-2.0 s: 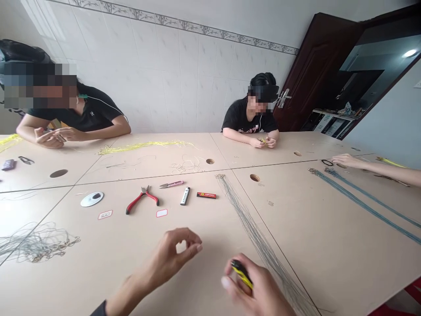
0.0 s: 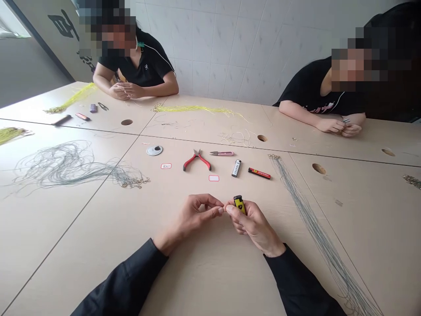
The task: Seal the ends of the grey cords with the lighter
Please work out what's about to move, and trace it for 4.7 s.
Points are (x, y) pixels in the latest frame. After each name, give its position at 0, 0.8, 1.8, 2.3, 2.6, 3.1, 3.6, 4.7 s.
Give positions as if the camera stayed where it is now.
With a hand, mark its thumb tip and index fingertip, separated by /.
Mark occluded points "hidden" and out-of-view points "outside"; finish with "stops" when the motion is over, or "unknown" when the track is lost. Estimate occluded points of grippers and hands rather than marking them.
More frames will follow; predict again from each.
left hand: (224, 208)/(224, 210) (222, 211)/(223, 213) (223, 204)/(216, 212) (207, 191)/(205, 202) (202, 192)/(200, 194) (181, 183)/(182, 183) (136, 194)/(128, 194) (145, 177)/(145, 181)
right hand: (226, 207)/(228, 215) (226, 206)/(226, 216) (225, 207)/(224, 203) (232, 200)/(232, 191) (230, 201)/(236, 202) (230, 201)/(230, 199) (228, 203)/(228, 204) (228, 205)/(226, 208)

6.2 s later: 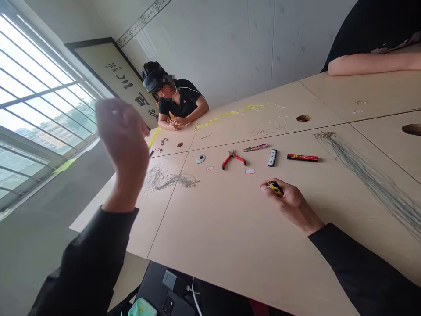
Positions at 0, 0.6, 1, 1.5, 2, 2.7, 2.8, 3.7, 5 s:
yellow and black lighter: (276, 189) (282, 181) (282, 182) (283, 181) (283, 181) (281, 182) (279, 178) (271, 189) (413, 147)
thin grey cord: hidden (219, 175) (217, 177) (215, 178) (215, 180) (215, 180) (215, 180) (215, 182) (276, 185)
right hand: (262, 187)/(263, 192) (268, 180)/(266, 182) (267, 181)/(268, 187) (268, 181)/(268, 185) (269, 180)/(268, 185) (269, 180)/(270, 182) (272, 178)/(272, 184) (270, 182)/(282, 199) (377, 140)/(383, 154)

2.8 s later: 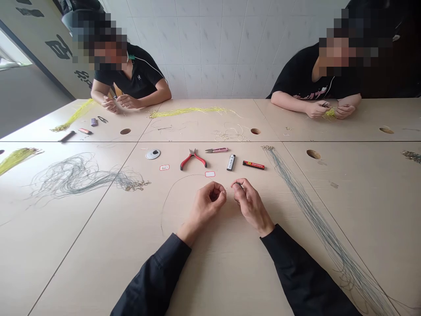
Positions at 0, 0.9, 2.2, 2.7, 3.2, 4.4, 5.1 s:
yellow and black lighter: (239, 186) (231, 196) (333, 169) outside outside (403, 256) (363, 252)
thin grey cord: (172, 186) (171, 189) (237, 193) hidden hidden (346, 243) (323, 215)
left hand: (225, 192)/(224, 195) (226, 198)/(226, 200) (227, 194)/(227, 198) (230, 199)/(232, 202) (227, 199)/(231, 202) (229, 197)/(230, 200) (228, 196)/(229, 199)
right hand: (234, 185)/(232, 192) (231, 189)/(240, 206) (315, 160)/(314, 171) unknown

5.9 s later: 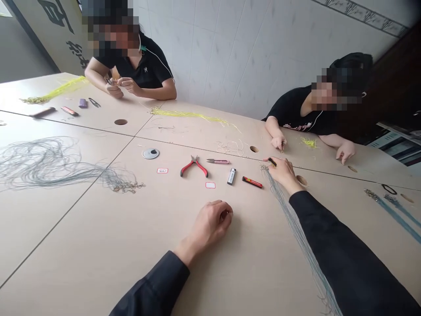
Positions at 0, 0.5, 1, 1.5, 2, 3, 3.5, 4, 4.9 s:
yellow and black lighter: (272, 162) (270, 160) (232, 201) (237, 200) (238, 200) (237, 200) (236, 200) (241, 202) (242, 204)
thin grey cord: hidden hidden hidden hidden hidden hidden outside (127, 170) (228, 199)
left hand: (227, 215)/(231, 219) (227, 214)/(231, 217) (201, 202)/(204, 207) (107, 196)/(117, 192) (131, 190)/(133, 195) unknown
right hand: (271, 165)/(264, 160) (270, 165)/(263, 161) (224, 197)/(229, 194) (230, 197)/(232, 195) (233, 196)/(233, 194) (232, 196)/(232, 196) (232, 196)/(231, 195) (234, 198)/(230, 196) (233, 199)/(230, 204)

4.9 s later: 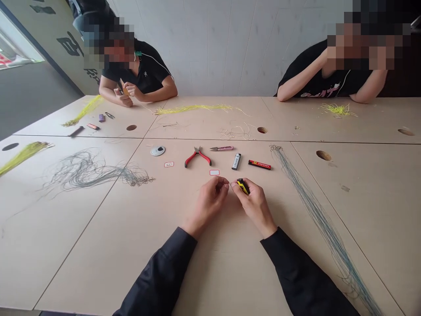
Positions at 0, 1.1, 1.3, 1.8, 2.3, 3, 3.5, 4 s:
yellow and black lighter: (243, 186) (241, 181) (240, 178) (235, 191) (236, 192) (250, 182) (345, 170) outside
thin grey cord: (229, 183) (229, 191) (228, 190) (231, 192) (232, 193) (238, 185) hidden hidden
left hand: (227, 186)/(229, 187) (227, 190)/(227, 192) (226, 188)/(227, 191) (229, 192)/(230, 194) (229, 194)/(231, 195) (230, 189)/(230, 191) (233, 189)/(234, 193) (230, 188)/(232, 194)
right hand: (232, 183)/(232, 188) (237, 182)/(236, 184) (240, 180)/(235, 179) (236, 184)/(243, 201) (237, 184)/(244, 201) (243, 179)/(246, 187) unknown

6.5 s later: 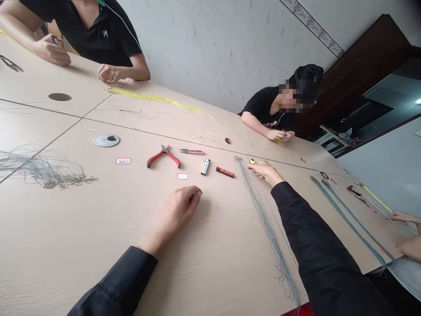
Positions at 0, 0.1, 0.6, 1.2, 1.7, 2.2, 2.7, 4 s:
yellow and black lighter: (253, 162) (253, 165) (252, 168) (254, 198) (212, 200) stops
thin grey cord: hidden hidden hidden hidden hidden outside outside (47, 228)
left hand: (199, 194)/(200, 201) (200, 193)/(200, 200) (199, 194)/(200, 201) (197, 198)/(203, 201) (28, 200)/(48, 193) (32, 205)/(59, 200) (56, 226)/(78, 223) (120, 258)/(115, 266)
right hand: (245, 167)/(251, 169) (246, 170)/(252, 171) (245, 175)/(254, 175) (242, 199)/(248, 201) (206, 199)/(205, 200) (206, 199)/(207, 204) stops

